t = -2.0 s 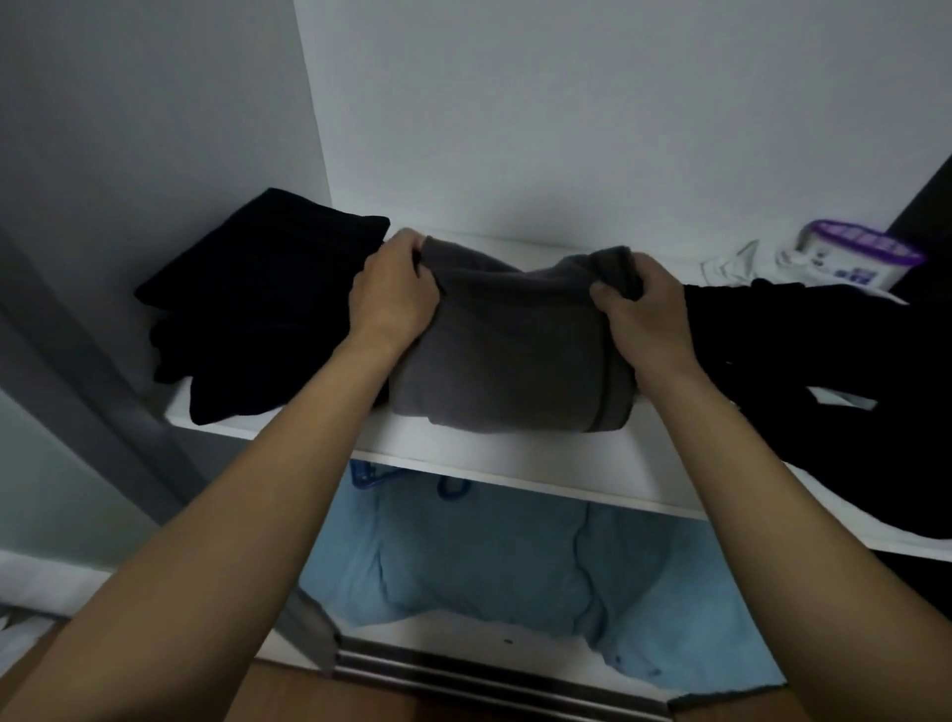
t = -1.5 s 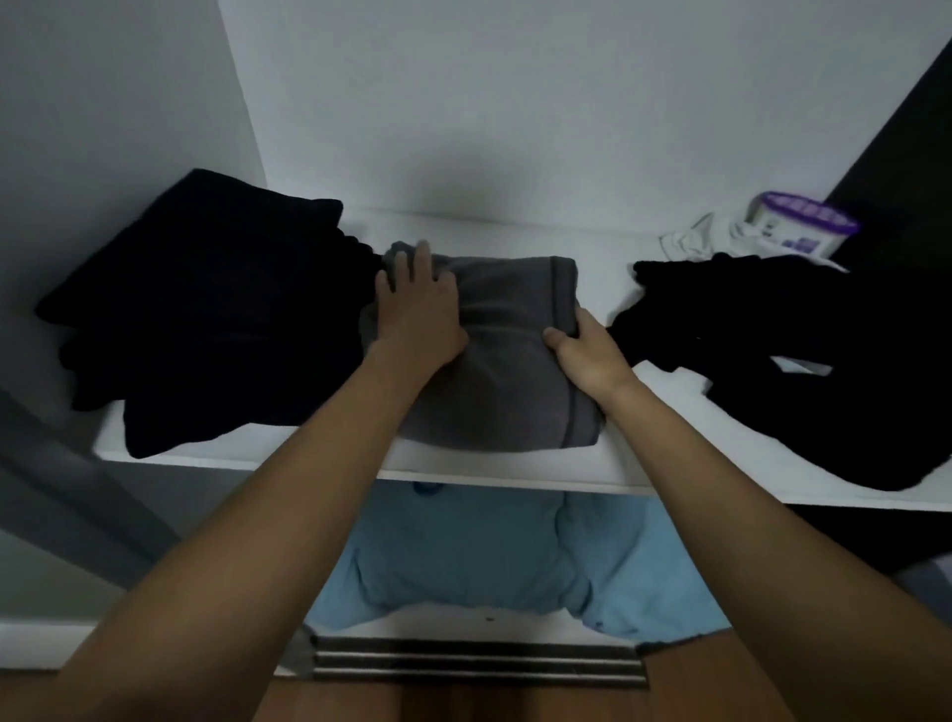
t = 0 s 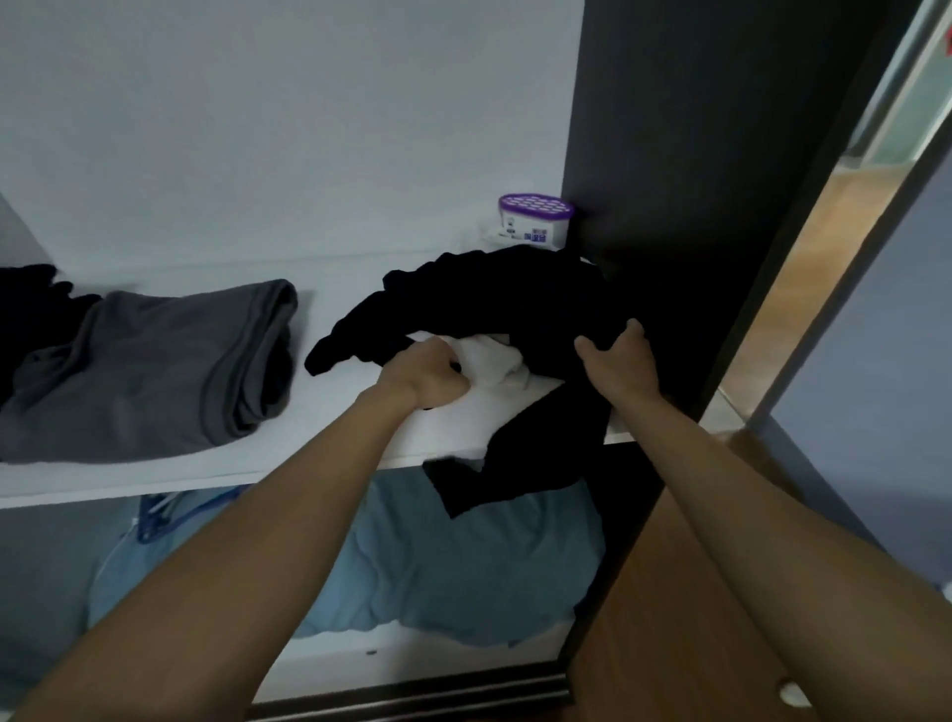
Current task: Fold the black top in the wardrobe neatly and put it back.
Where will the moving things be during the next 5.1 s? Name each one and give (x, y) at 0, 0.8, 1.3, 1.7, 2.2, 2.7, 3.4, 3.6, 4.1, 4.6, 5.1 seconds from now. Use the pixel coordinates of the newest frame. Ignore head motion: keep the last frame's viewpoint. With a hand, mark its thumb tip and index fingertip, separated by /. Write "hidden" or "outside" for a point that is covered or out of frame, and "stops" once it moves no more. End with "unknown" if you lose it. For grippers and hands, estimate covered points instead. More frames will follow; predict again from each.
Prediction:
black top: (513, 320) (476, 342) (435, 381) (253, 403) outside outside outside outside outside outside outside
left hand: (449, 383)/(443, 389) (471, 361)/(474, 358) (395, 303)/(396, 301) (124, 336)/(96, 340) outside outside outside outside outside outside outside
right hand: (578, 335)/(622, 323) (499, 438)/(478, 439) (507, 338)/(519, 311) (454, 373)/(473, 347) (75, 633)/(46, 588) outside outside outside outside outside outside

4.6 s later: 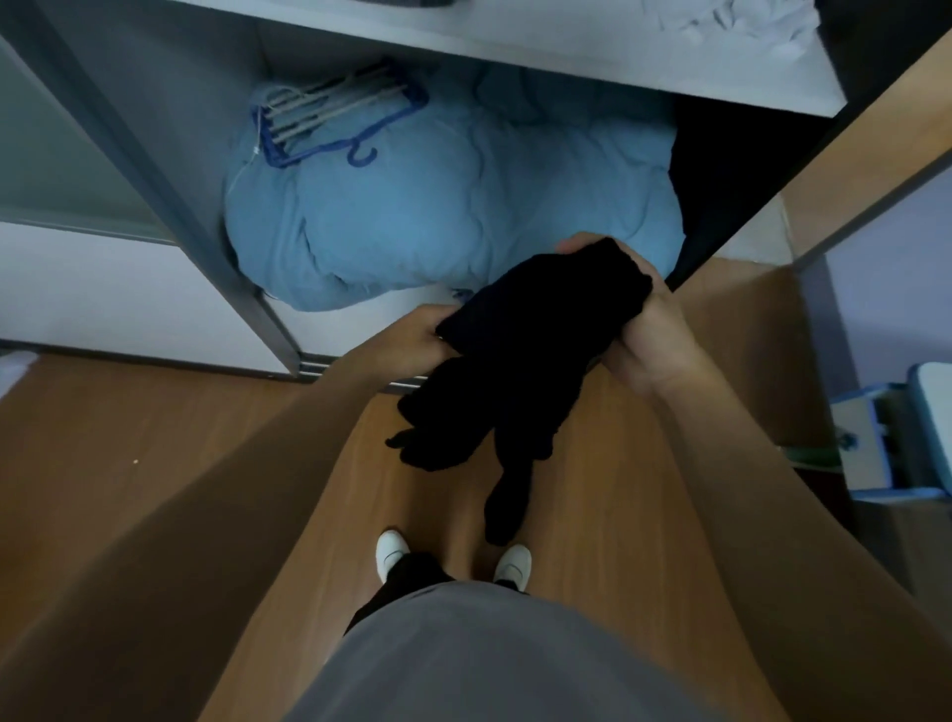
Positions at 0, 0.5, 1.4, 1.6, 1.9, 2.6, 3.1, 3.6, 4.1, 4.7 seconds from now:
black top: (524, 345) (505, 386) (536, 353) (507, 399) (529, 384) (510, 390) (540, 394) (505, 431) (536, 386) (537, 388)
left hand: (465, 350)/(470, 348) (499, 301)/(490, 315) (493, 322)/(476, 345) (509, 301)/(512, 310) (499, 357)/(469, 370) (565, 260)/(578, 281) (507, 341)/(527, 339) (451, 368)/(420, 377) (439, 344)/(430, 363) (522, 305)/(516, 342)
right hand: (577, 267)/(552, 254) (598, 391)/(559, 341) (588, 268)/(574, 268) (551, 337)/(541, 337) (615, 279)/(596, 277) (545, 314)/(541, 320) (557, 316)/(552, 334) (585, 375)/(612, 399) (644, 316)/(633, 326) (621, 342)/(614, 355)

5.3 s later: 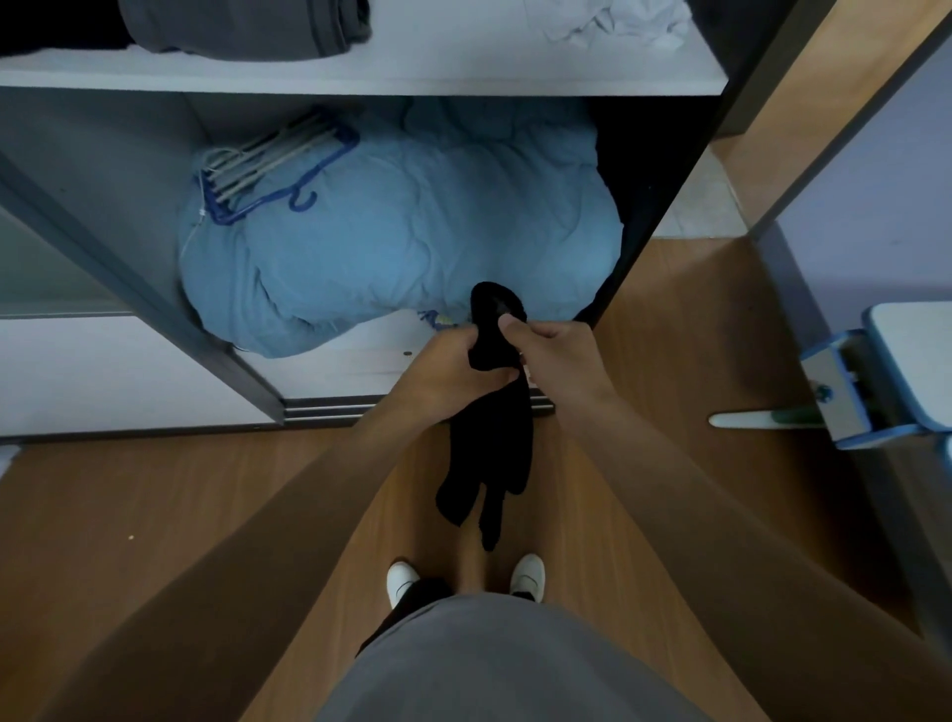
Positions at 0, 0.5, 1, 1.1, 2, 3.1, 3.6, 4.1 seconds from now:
black top: (492, 417) (497, 393) (462, 430) (458, 439) (477, 402) (456, 390) (430, 421) (388, 418)
left hand: (515, 373)/(505, 367) (491, 343)/(495, 348) (457, 351)/(463, 336) (449, 368)/(459, 352) (414, 417)/(405, 423) (375, 428)/(364, 425) (291, 394)/(313, 381) (276, 364)/(274, 385)
right hand: (504, 317)/(496, 346) (512, 332)/(515, 300) (475, 337)/(473, 342) (468, 353)/(468, 356) (466, 327)/(490, 327) (473, 313)/(484, 315) (513, 367)/(492, 368) (399, 342)/(415, 380)

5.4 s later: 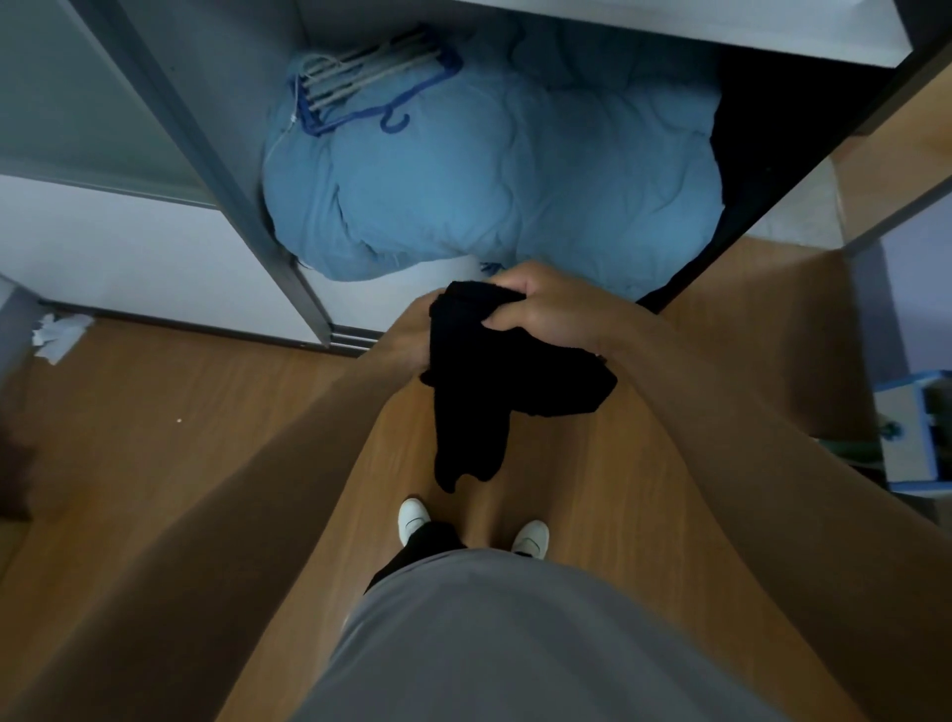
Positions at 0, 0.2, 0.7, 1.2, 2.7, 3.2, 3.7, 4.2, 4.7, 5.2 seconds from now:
black top: (491, 369) (510, 370) (526, 364) (520, 336) (548, 319) (547, 325) (527, 328) (498, 326) (497, 313) (464, 288)
left hand: (456, 329)/(473, 318) (459, 300)/(497, 317) (510, 307)/(515, 315) (498, 268)/(493, 281) (511, 258)/(525, 273) (491, 240)/(503, 261) (463, 235)/(480, 236) (439, 238)/(457, 230) (409, 205)/(418, 190) (441, 298)/(450, 290)
right hand: (490, 323)/(482, 329) (499, 307)/(492, 302) (576, 255)/(555, 292) (567, 313)/(558, 320) (579, 277)/(575, 263) (618, 254)/(605, 266) (629, 270)/(603, 253) (555, 323)/(576, 322) (537, 250)/(515, 252) (549, 206)/(513, 215)

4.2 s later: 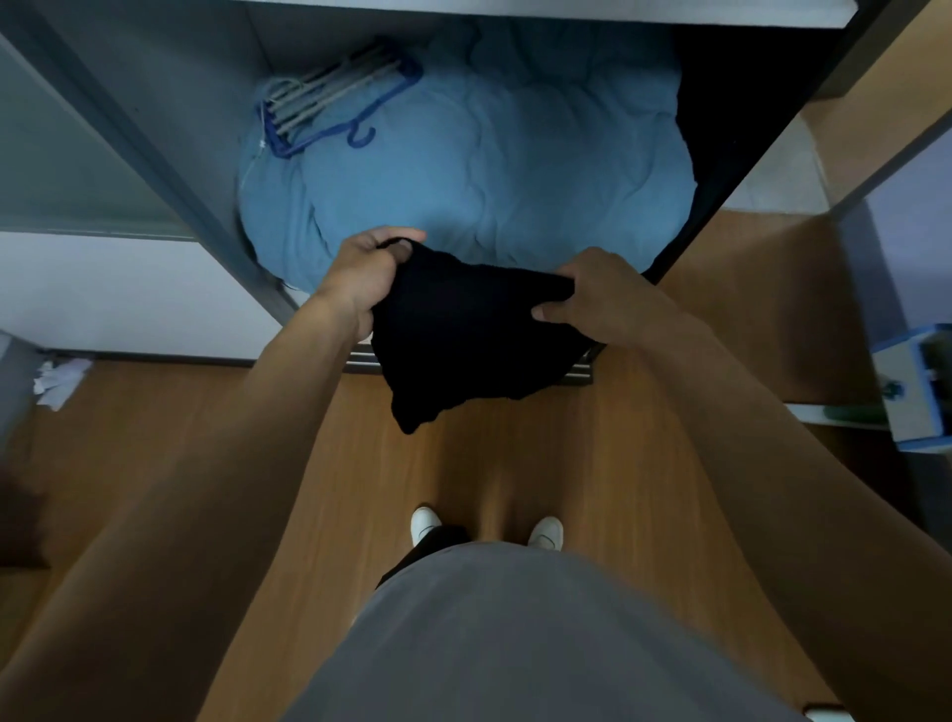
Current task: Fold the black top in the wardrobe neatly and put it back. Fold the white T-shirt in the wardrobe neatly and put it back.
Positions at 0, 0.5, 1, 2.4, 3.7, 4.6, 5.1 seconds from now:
black top: (469, 327) (470, 321) (451, 300) outside outside outside outside
white T-shirt: hidden hidden hidden outside outside (620, 1) (578, 93)
left hand: (407, 247)/(424, 237) (370, 218)/(379, 201) (408, 306)/(421, 297) outside outside outside (567, 44)/(568, 17)
right hand: (529, 319)/(551, 316) (498, 249)/(478, 253) (504, 204)/(471, 217) outside outside outside outside

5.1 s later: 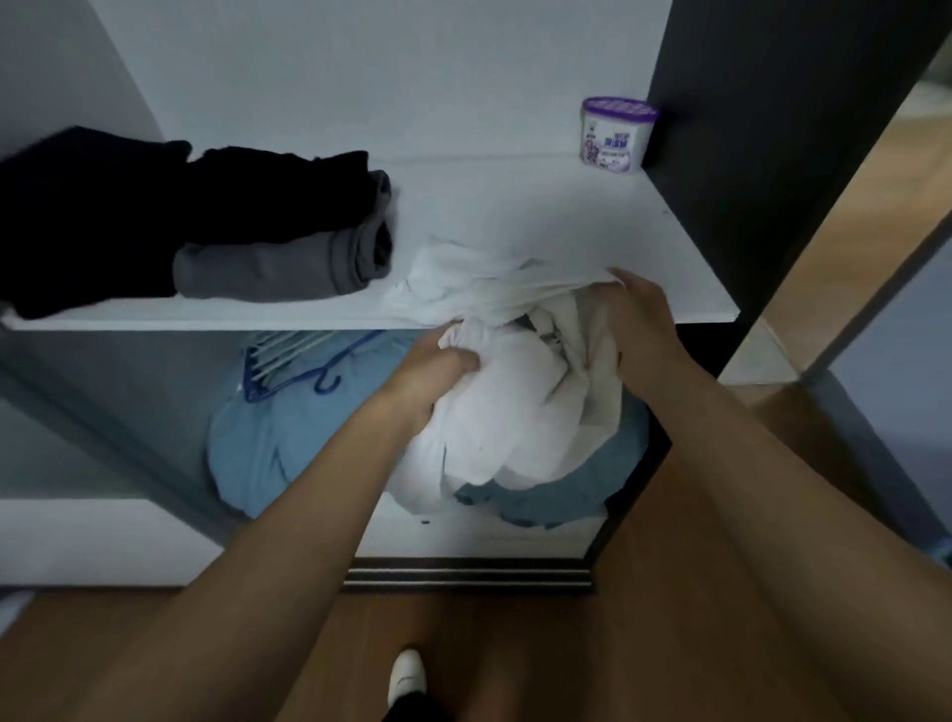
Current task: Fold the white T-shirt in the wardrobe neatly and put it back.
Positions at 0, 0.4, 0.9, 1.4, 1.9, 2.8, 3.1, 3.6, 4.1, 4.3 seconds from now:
white T-shirt: (509, 372) (546, 478) (486, 518) (305, 597) (339, 590) (388, 596) (388, 619) (407, 620) (392, 633) (389, 647)
left hand: (477, 367)/(479, 339) (465, 456)/(422, 384) (328, 431)/(317, 479) (321, 451)/(310, 483) (194, 500)/(206, 467) (212, 523)/(231, 514) (211, 560)/(212, 573) (267, 661)/(281, 623) (350, 558)/(323, 629) (380, 594)/(366, 641)
right hand: (587, 292)/(575, 298) (518, 286)/(507, 339) (547, 380)/(562, 421) (306, 544)/(336, 516) (394, 472)/(377, 482) (460, 511)/(471, 545) (464, 519)/(493, 570) (502, 524)/(524, 553) (398, 578)/(400, 595) (387, 569)/(378, 601)

